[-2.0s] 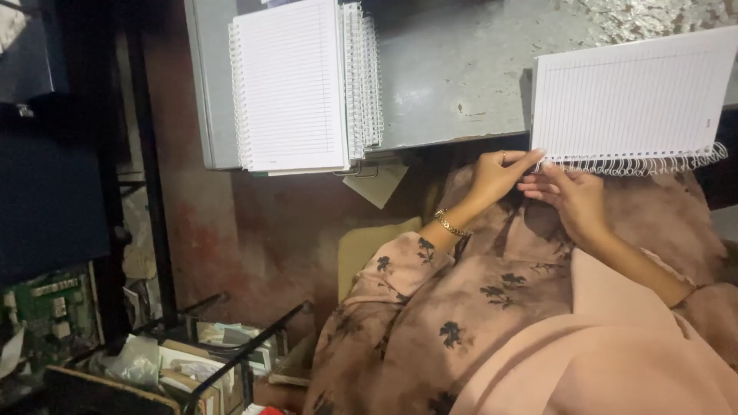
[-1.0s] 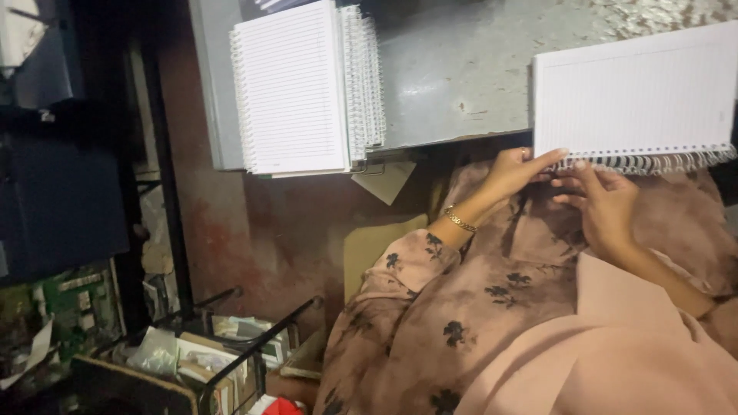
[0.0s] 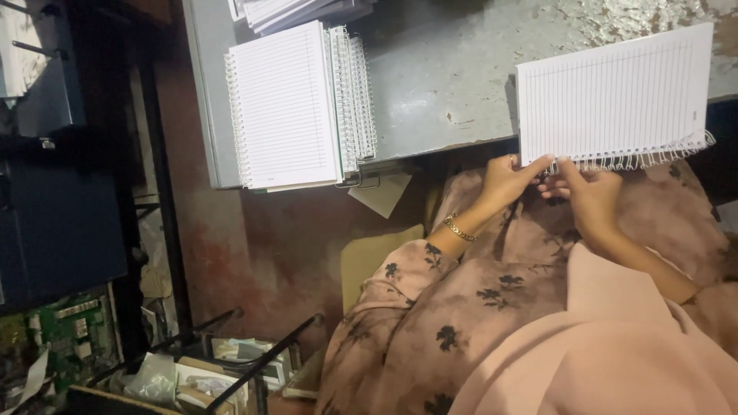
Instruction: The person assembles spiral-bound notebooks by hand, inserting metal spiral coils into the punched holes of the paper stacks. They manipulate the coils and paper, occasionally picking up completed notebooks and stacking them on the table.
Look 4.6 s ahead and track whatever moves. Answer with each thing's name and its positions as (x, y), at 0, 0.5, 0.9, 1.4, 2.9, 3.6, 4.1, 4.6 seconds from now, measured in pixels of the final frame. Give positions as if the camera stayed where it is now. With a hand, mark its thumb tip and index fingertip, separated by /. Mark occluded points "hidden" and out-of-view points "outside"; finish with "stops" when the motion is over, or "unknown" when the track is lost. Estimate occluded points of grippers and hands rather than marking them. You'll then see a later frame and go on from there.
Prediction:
lined punched paper stack: (615, 97) (614, 101) (614, 96) (609, 95) (610, 98) (610, 95) (605, 109) (605, 102)
white wire spiral coil: (623, 160) (621, 161) (617, 156) (611, 156) (605, 157) (611, 156) (602, 160) (603, 162)
left hand: (550, 158)/(523, 178) (550, 153)/(546, 161) (575, 160)/(576, 166) (573, 155)/(572, 162) (595, 155)/(592, 161) (595, 157)/(603, 163) (601, 155)/(604, 156) (602, 158)/(601, 156)
right hand: (557, 158)/(550, 174) (577, 162)/(570, 172) (582, 160)/(575, 168) (580, 155)/(567, 169) (617, 160)/(620, 171) (682, 145)/(713, 119) (672, 168)/(680, 175) (655, 166)/(698, 153)

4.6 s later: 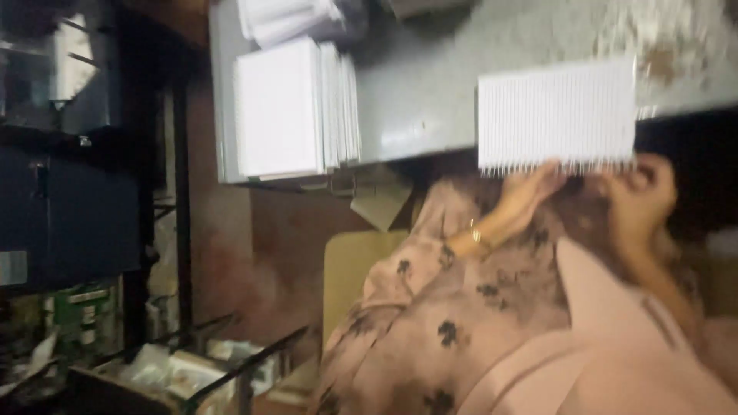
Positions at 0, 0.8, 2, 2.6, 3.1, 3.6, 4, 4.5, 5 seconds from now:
left hand: (555, 165)/(557, 164) (561, 161)/(564, 163) (574, 160)/(564, 173) (574, 165)/(571, 169) (575, 163)/(573, 165) (574, 164)/(573, 162) (578, 162)/(565, 174) (576, 166)/(577, 165) (576, 165)/(575, 162)
right hand: (600, 173)/(634, 161) (588, 169)/(633, 162) (598, 161)/(597, 166) (610, 160)/(609, 173) (617, 157)/(615, 171) (610, 163)/(612, 170) (610, 159)/(612, 171) (605, 164)/(614, 172) (603, 162)/(610, 169)

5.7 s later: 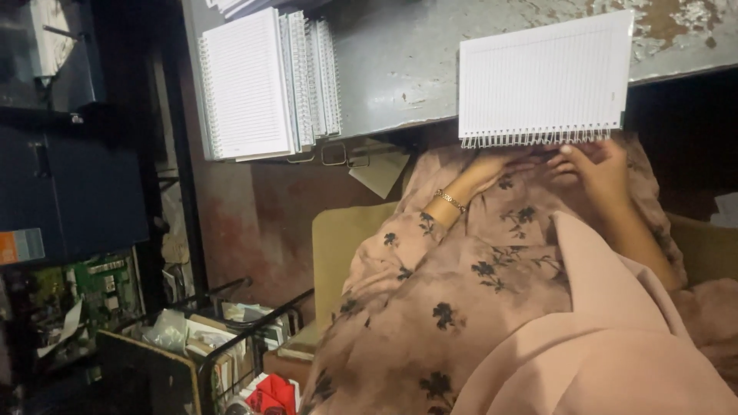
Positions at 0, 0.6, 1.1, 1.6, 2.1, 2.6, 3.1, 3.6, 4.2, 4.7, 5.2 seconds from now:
lined punched paper stack: (544, 80) (545, 78) (549, 83) (549, 81) (548, 81) (541, 80) (541, 85) (537, 83) (535, 84) (536, 84) (526, 89)
left hand: (529, 150)/(538, 152) (452, 124)/(465, 131) (474, 129)/(477, 134) (475, 131)/(477, 139) (473, 130)/(477, 135) (471, 128)/(474, 131) (469, 129)/(473, 131) (469, 132)/(473, 134) (467, 132)/(471, 134) (466, 129)/(470, 132) (450, 140)/(452, 162)
right hand: (561, 148)/(573, 150) (495, 155)/(491, 151) (475, 142)/(483, 149) (472, 144)/(473, 151) (469, 145)/(480, 150) (473, 148)/(478, 147) (476, 151)/(473, 144) (479, 152)/(473, 145) (484, 153)/(478, 143) (504, 148)/(498, 143) (512, 146)/(509, 157)

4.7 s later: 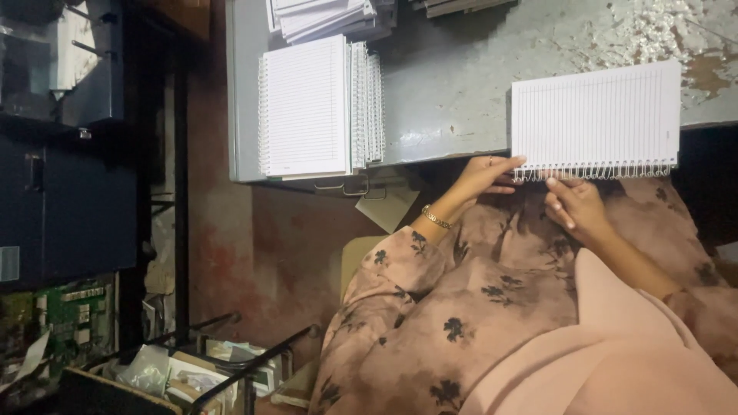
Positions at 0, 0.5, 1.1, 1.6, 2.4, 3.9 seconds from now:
lined punched paper stack: (596, 120) (595, 122) (586, 114) (591, 110) (586, 111) (576, 120)
left hand: (524, 159)/(520, 164) (514, 168)/(508, 190) (549, 148)/(555, 133) (556, 125)/(559, 138) (598, 145)/(568, 140) (622, 141)/(594, 127)
right hand: (551, 181)/(545, 176) (563, 179)/(560, 189) (556, 171)/(562, 183) (576, 170)/(567, 172) (596, 169)/(589, 173) (620, 169)/(612, 173)

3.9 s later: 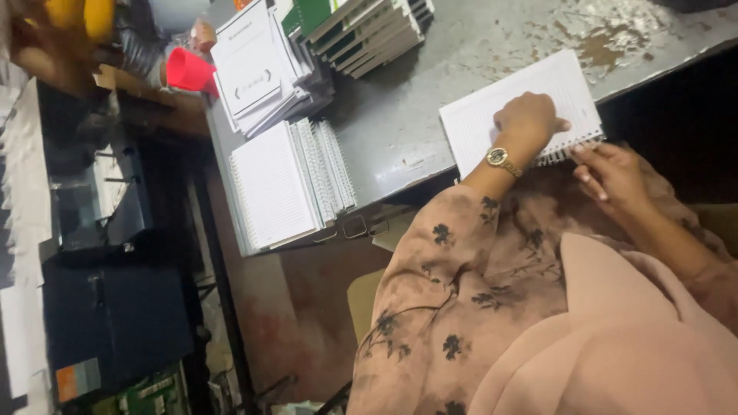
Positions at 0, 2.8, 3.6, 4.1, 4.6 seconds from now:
white wire spiral coil: (556, 156) hidden hidden hidden outside
left hand: (570, 124)/(543, 118) (572, 111)/(546, 119) (593, 87)/(580, 60) (591, 127)/(550, 123) (557, 152)/(530, 167)

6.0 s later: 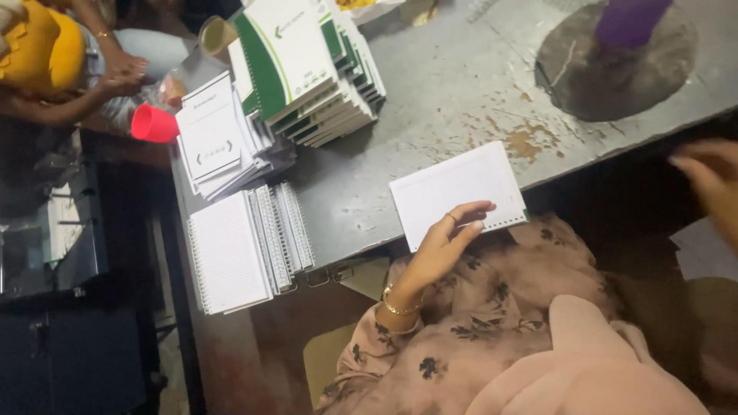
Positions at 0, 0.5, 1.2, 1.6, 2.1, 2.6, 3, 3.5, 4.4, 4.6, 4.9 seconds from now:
white wire spiral coil: hidden outside (503, 78) (430, 231) (407, 268) (473, 306) (497, 288) (563, 287) (541, 299) (503, 324) (373, 297)
left hand: (480, 223)/(490, 204) (422, 227)/(434, 215) (406, 206)/(422, 194) (389, 215)/(395, 186) (373, 266)/(381, 248) (426, 301)/(428, 289) (440, 295)/(443, 283) (386, 266)/(388, 257) (468, 333)/(445, 242) (477, 313)/(467, 288) (392, 291)/(393, 289)
right hand: (676, 159)/(682, 155) outside (482, 55)/(459, 45) (471, 232)/(450, 228) (450, 268)/(442, 265) (457, 345)/(445, 320) (464, 289)/(466, 281) (521, 260)/(530, 249) (498, 277)/(495, 262) (479, 297)/(475, 289) (529, 153)/(523, 133)

